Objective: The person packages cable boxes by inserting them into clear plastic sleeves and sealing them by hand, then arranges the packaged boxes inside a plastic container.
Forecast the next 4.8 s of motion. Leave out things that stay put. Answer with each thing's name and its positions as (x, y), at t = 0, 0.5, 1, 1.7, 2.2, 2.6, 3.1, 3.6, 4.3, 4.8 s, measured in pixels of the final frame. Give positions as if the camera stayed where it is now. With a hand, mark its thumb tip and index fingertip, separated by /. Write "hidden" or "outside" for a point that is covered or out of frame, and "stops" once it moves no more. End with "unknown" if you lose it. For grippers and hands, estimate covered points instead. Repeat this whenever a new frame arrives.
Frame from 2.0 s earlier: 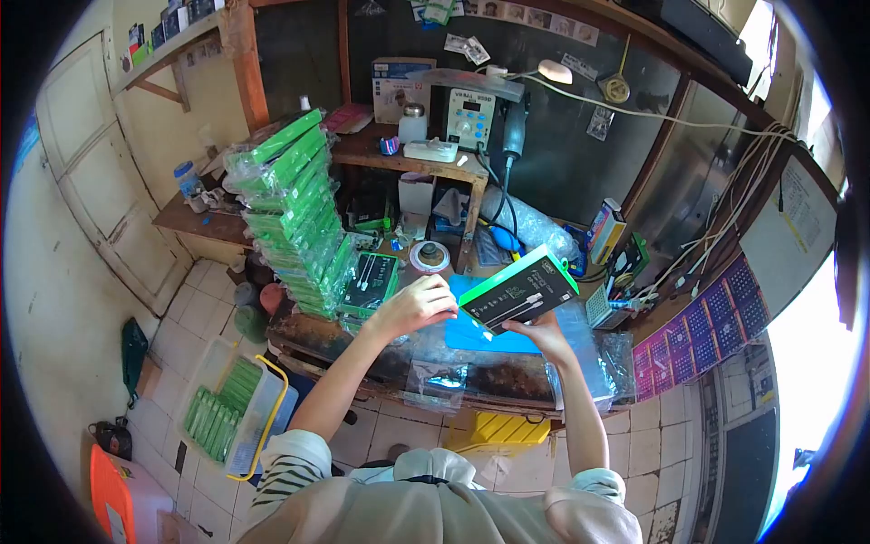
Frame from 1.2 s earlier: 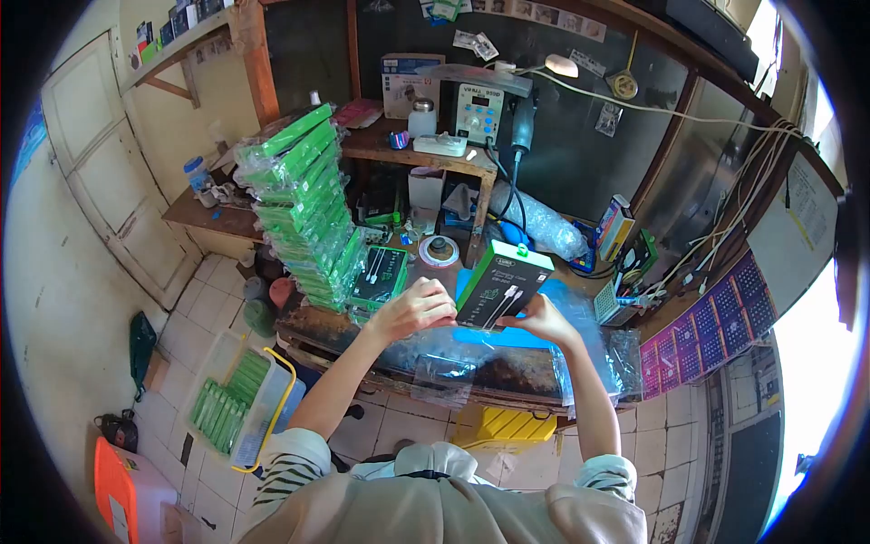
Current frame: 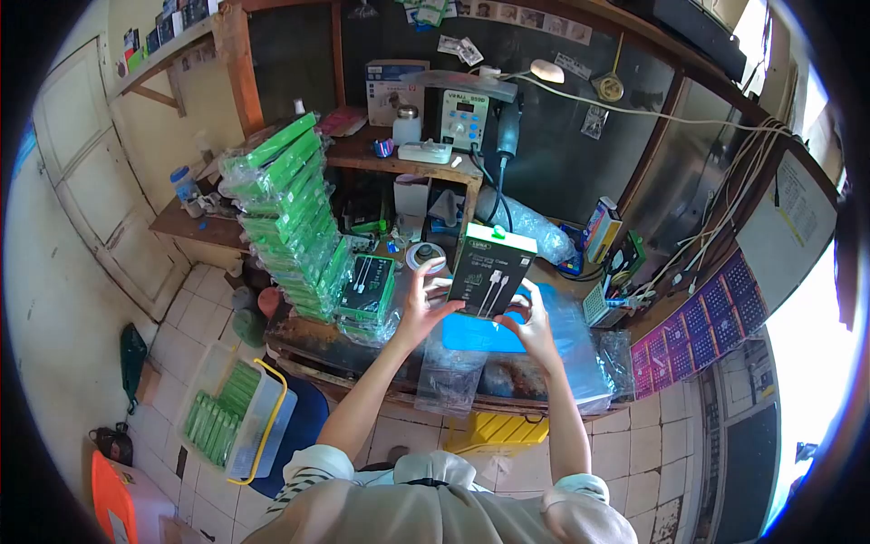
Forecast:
black and green cable box: (489, 273) (478, 286) (481, 303) (476, 312) (482, 336) (477, 321) (477, 337) (488, 338) stops
clear plastic sleeve: (453, 364) (467, 361) (469, 359) (472, 334) (487, 296) (490, 281) (483, 287) (493, 307) (487, 336) (485, 336)
left hand: (462, 305)/(439, 260) (462, 318)/(439, 248) (463, 318)/(461, 267) (467, 280)/(462, 278) (477, 300)/(467, 278) (484, 276)/(484, 274) (472, 292)/(462, 271) (478, 283)/(477, 289) (489, 346)/(488, 304) (483, 348)/(471, 325)
right hand: (493, 319)/(514, 278) (498, 321)/(528, 270) (501, 319)/(515, 275) (511, 280)/(513, 279) (513, 265)/(517, 260) (512, 298)/(536, 260) (500, 297)/(501, 301) (524, 288)/(523, 300) (514, 294)/(523, 276) (491, 351)/(505, 334)

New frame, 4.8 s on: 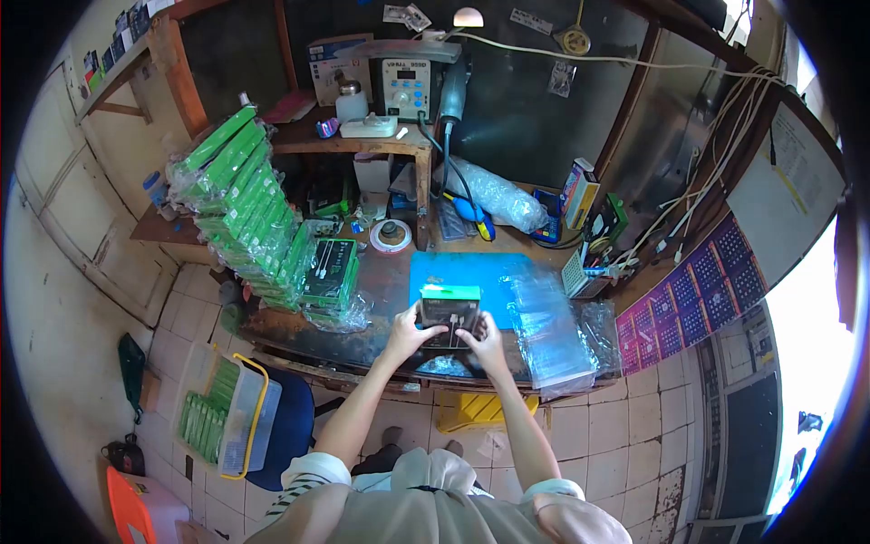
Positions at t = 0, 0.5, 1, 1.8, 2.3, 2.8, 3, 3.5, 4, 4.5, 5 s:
black and green cable box: (449, 316) (370, 333) (176, 418) (179, 373) (175, 371) (173, 369) (173, 370) (171, 370) (172, 371) stops
clear plastic sleeve: (449, 316) (380, 328) (189, 410) (189, 374) (186, 373) (183, 371) (183, 371) (181, 371) (182, 372) stops
left hand: (446, 328)/(433, 305) (374, 369)/(355, 360) (200, 447)/(194, 441) (187, 387)/(177, 386) (189, 389)/(172, 385) (198, 394)/(178, 383) (196, 393)/(178, 384) (191, 396)/(176, 388) (190, 399)/(174, 389) (192, 397)/(176, 388) (189, 398)/(181, 395)
right hand: (456, 332)/(471, 312) (402, 352)/(403, 350) (212, 417)/(208, 400) (204, 356)/(196, 352) (193, 350)/(189, 350) (186, 348)/(180, 347) (185, 347)/(180, 347) (181, 346)/(174, 347) (185, 348)/(179, 349) (196, 353)/(192, 352) (192, 351)/(188, 351)

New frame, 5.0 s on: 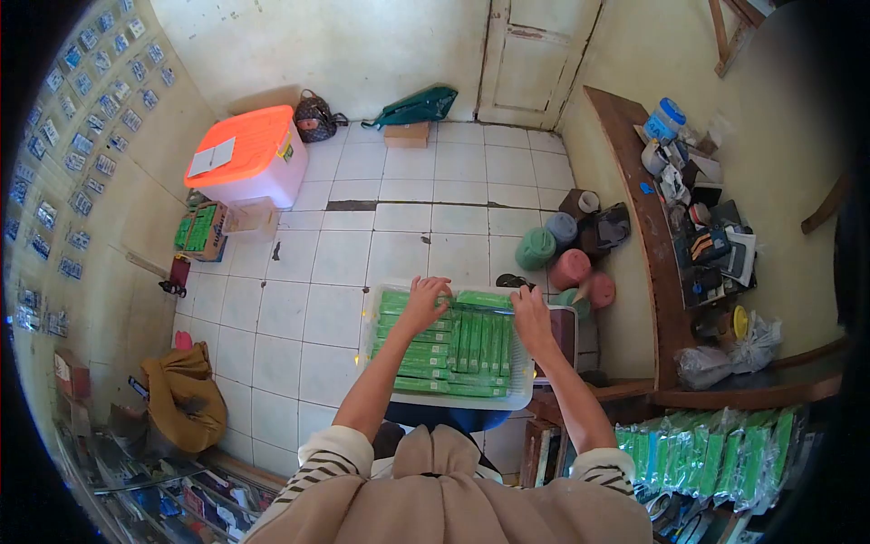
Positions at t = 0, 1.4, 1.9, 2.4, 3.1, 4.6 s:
black and green cable box: hidden hidden hidden hidden (633, 506) outside
left hand: (448, 305)/(448, 293) (459, 310)/(465, 291) (456, 307)/(456, 305) (465, 325)/(472, 311) (475, 385)/(485, 370) outside/(630, 532)
right hand: (519, 307)/(517, 298) (506, 309)/(505, 302) (515, 304)/(510, 286) (505, 323)/(503, 310) (502, 430)/(504, 424) outside

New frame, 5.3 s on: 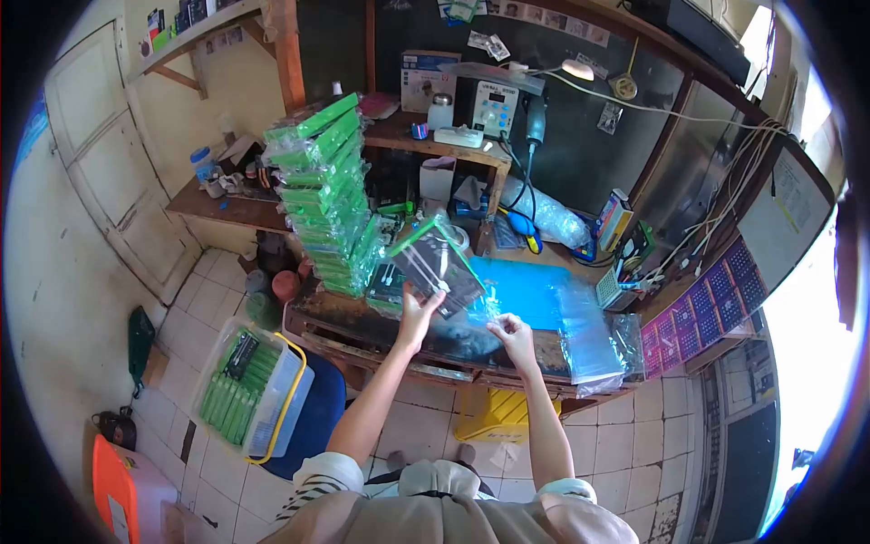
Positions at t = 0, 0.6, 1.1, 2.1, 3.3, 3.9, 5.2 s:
black and green cable box: (438, 267) (447, 256) (446, 249) (457, 284) (482, 306) (496, 310) (496, 310)
crinkled clear plastic wrapper: (459, 286) (485, 268) (475, 267) (443, 282) (452, 291) (416, 261) (596, 255)
left hand: (441, 293)/(421, 274) (458, 271)/(424, 265) (439, 253)/(406, 251) (416, 280)/(413, 282) (426, 296)/(431, 281) (384, 253)/(376, 247) (576, 242)/(572, 232)
right hand: (488, 327)/(495, 325) (535, 284)/(532, 274) (534, 296)/(527, 297) (518, 292)/(508, 292) (523, 315)/(523, 312) (491, 284)/(507, 262) (593, 259)/(596, 244)

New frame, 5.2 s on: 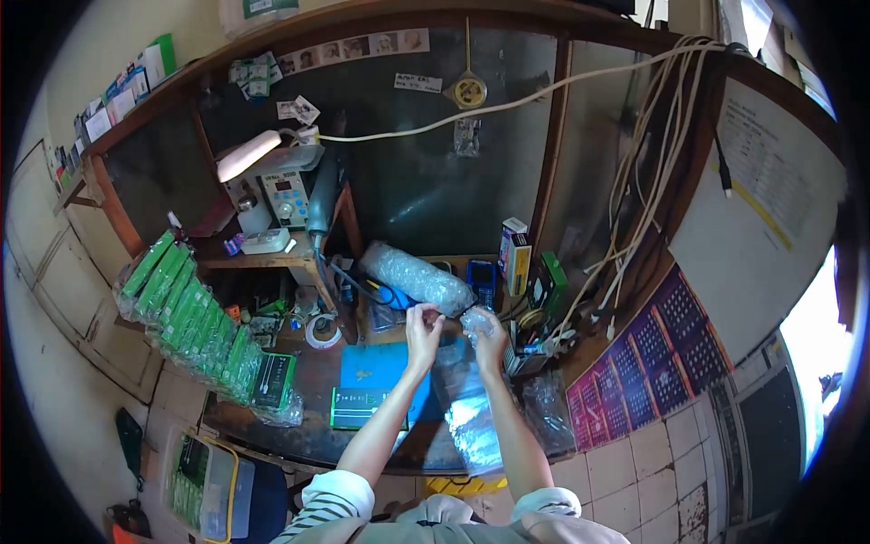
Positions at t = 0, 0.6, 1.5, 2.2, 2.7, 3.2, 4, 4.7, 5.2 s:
crinkled clear plastic wrapper: (476, 322) (449, 296) (437, 292) hidden hidden hidden hidden hidden hidden
clear plastic sleeve: hidden hidden hidden hidden (482, 415) (462, 409) (366, 447) (316, 478) (307, 485)
left hand: (442, 316)/(433, 305) (445, 299)/(439, 299) (434, 297)/(430, 297) (439, 298)/(432, 278) (458, 424)/(464, 411) (440, 420)/(444, 405) (337, 416)/(338, 416) (291, 479)/(299, 475) (292, 456)/(279, 423)
right hand: (474, 327)/(473, 309) (446, 295)/(441, 281) (440, 298)/(437, 280) (469, 309)/(465, 295) (484, 433)/(490, 429) (478, 401)/(486, 401) (362, 469)/(373, 429) (336, 446)/(348, 423) (323, 477)/(320, 464)

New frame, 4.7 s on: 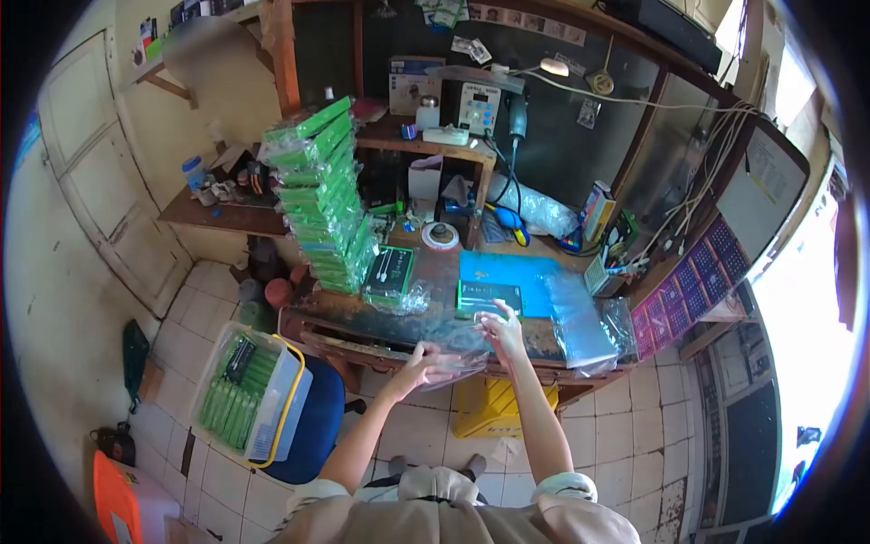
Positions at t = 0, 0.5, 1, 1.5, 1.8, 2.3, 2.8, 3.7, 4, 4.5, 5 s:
black and green cable box: (488, 301) (488, 301) (488, 301) (488, 301) (488, 301) (488, 301) (488, 301) (519, 278) (516, 282) (548, 236) (519, 250)
clear plastic sleeve: (455, 356) (453, 359) (473, 336) (491, 331) (462, 326) (456, 326) (456, 326) (458, 324) (457, 323) (469, 323) (468, 325)
left hand: (436, 354)/(435, 354) (451, 324)/(442, 291) (461, 301)/(435, 272) (476, 293)/(470, 291) (481, 280)/(469, 283) (469, 281)/(460, 276) (452, 287)/(452, 281) (459, 280)/(460, 274) (464, 280)/(465, 275) (471, 285)/(473, 278) (479, 287)/(482, 279)
right hand: (484, 320)/(492, 302) (476, 347)/(467, 338) (489, 309)/(490, 308) (505, 287)/(501, 293) (494, 286)/(487, 290) (480, 293)/(484, 285) (503, 305)/(505, 278) (530, 279)/(544, 253) (516, 285)/(531, 258) (538, 258)/(548, 247) (514, 273)/(517, 264)

